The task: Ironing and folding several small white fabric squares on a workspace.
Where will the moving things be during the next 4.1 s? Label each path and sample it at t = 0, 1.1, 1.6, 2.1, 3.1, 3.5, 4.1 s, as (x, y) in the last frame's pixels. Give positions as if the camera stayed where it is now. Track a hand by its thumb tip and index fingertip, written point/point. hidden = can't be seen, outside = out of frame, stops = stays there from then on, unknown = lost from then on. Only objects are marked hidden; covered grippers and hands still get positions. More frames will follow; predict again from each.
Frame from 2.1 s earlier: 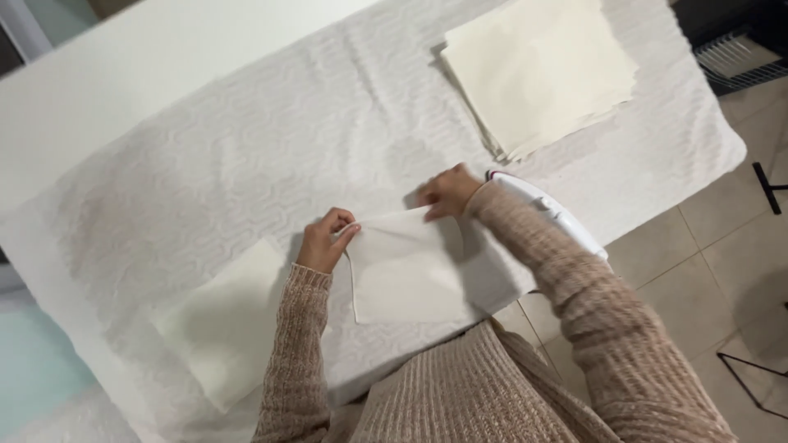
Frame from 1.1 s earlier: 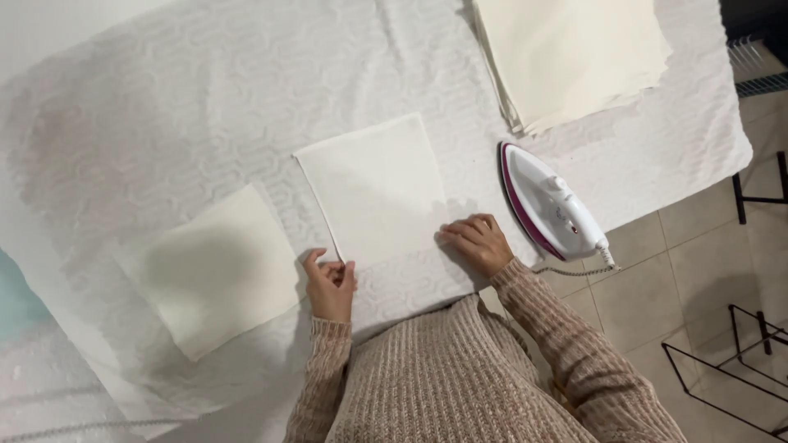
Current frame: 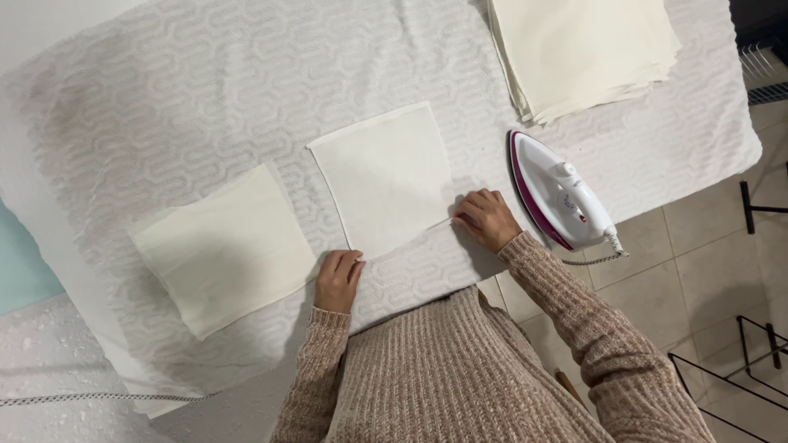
white and magenta iron: (559, 193) (559, 193) (559, 193) (553, 193) (515, 220) (495, 217) (475, 221)
left hand: (362, 258)/(360, 254) (363, 254)/(353, 255) (454, 259)/(452, 229) (446, 258)/(445, 233) (448, 255)/(444, 232) (404, 238)/(405, 223) (354, 247)/(349, 248)
right hand: (450, 216)/(456, 213) (456, 218)/(464, 210) (450, 217)/(459, 205) (548, 192)/(570, 170) (516, 239)/(524, 218) (494, 238)/(503, 217) (476, 241)/(485, 221)

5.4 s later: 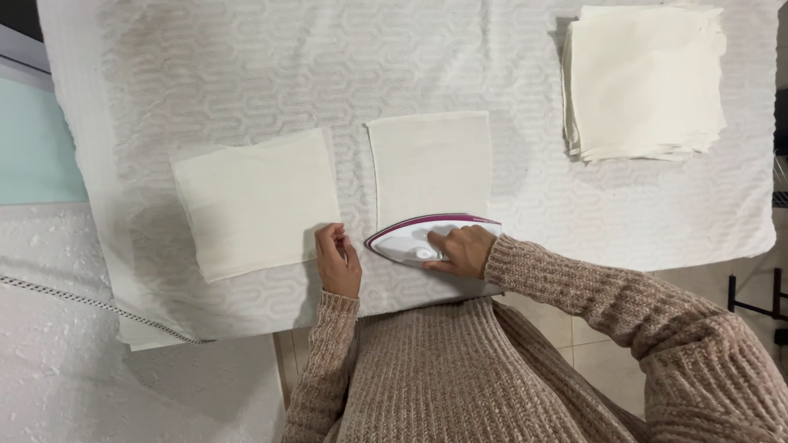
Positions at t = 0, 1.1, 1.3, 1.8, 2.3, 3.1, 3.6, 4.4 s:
white and magenta iron: (431, 241) (493, 238) (501, 239) (450, 236) (417, 235) (414, 230) (450, 233) (471, 232)
left hand: (344, 237)/(342, 223) (390, 257)/(370, 231) (382, 257)/(361, 232) (374, 262)/(349, 241) (347, 270)/(337, 246) (347, 271)/(343, 243) (372, 267)/(371, 239) (364, 265)/(354, 239)
right hand: (426, 267)/(436, 244) (488, 255)/(501, 238) (497, 254)/(511, 239) (443, 258)/(457, 238) (417, 261)/(429, 239) (411, 252)/(426, 233) (448, 251)/(460, 231) (457, 255)/(468, 233)

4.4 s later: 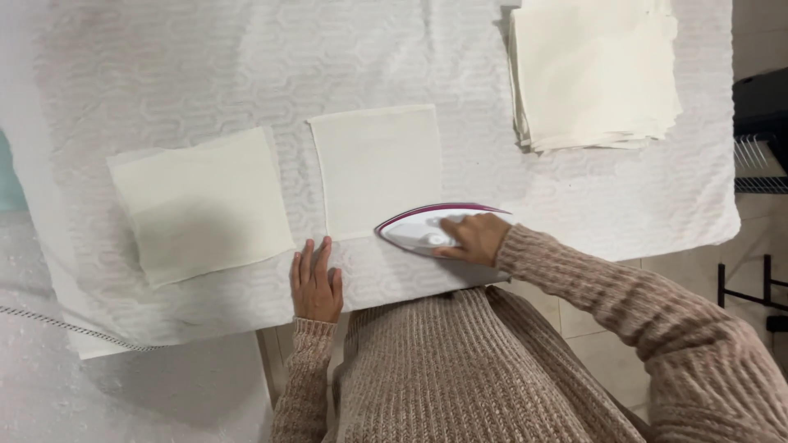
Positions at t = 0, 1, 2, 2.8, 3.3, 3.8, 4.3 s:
white fabric square: (378, 171) (404, 170) (497, 95) (642, 9) (640, 49) stops
white and magenta iron: (443, 230) (446, 230) (597, 205) stops
white fabric square: (201, 207) (201, 207) (201, 207) (201, 207) (201, 207) (201, 207) (249, 187)
left hand: (341, 269)/(329, 244) (372, 132)/(357, 82) (480, 45)/(481, 22) outside (586, 97)/(613, 62) (351, 247)/(354, 236) (319, 232)/(316, 225)
right hand: (436, 253)/(446, 230) (432, 246)/(447, 229) (483, 191)/(491, 149) (567, 114)/(572, 103) (590, 152)/(616, 128) (353, 219)/(355, 211) (323, 217)/(327, 216)

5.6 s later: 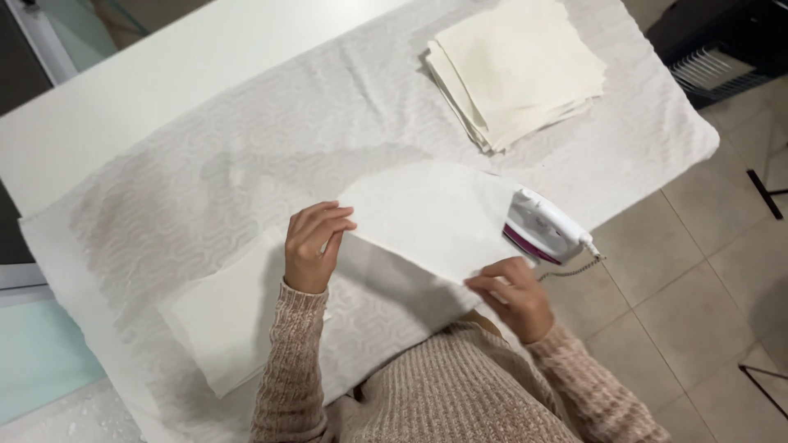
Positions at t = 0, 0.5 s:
left hand: (344, 220)/(353, 225) (339, 249)/(340, 239)
right hand: (474, 281)/(472, 279) (485, 251)/(487, 250)

